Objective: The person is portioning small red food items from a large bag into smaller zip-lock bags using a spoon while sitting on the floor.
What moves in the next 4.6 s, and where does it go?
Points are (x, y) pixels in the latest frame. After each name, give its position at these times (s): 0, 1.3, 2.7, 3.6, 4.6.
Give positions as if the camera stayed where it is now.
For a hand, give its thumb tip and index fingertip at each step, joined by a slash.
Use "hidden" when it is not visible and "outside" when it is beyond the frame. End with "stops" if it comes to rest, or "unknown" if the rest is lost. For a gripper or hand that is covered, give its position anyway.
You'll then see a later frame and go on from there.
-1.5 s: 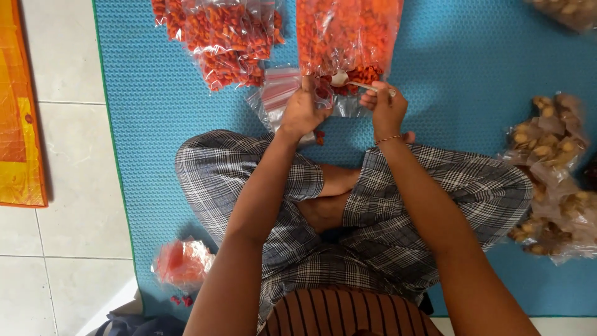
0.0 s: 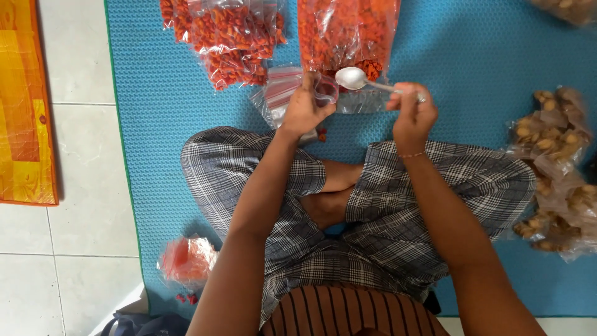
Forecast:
metal spoon: (368, 82) (364, 84) (379, 90) (374, 87) (359, 87)
left hand: (337, 103)/(322, 78) (334, 112)/(318, 87) (334, 111)/(319, 87) (333, 114)/(318, 90) (335, 110)/(321, 87)
right hand: (411, 89)/(397, 87) (405, 86)/(393, 84) (404, 88)/(397, 92) (407, 92)/(398, 90) (395, 91)/(385, 90)

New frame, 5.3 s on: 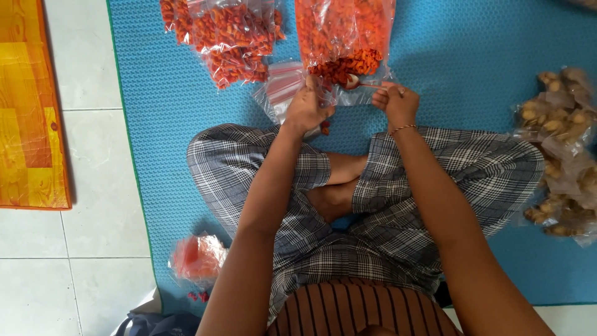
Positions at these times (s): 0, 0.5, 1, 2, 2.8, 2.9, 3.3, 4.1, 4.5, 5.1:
metal spoon: (366, 85) (365, 81) (354, 90) (361, 93) (363, 91) (356, 92) (354, 90) (360, 83) (338, 101) (372, 83)
right hand: (394, 87)/(386, 85) (402, 82)/(390, 81) (388, 85)/(379, 85) (393, 90)/(383, 91) (392, 89)/(382, 88) (383, 89)/(373, 89) (386, 90)/(376, 88) (402, 80)/(389, 81) (354, 99)/(348, 99) (397, 82)/(389, 83)

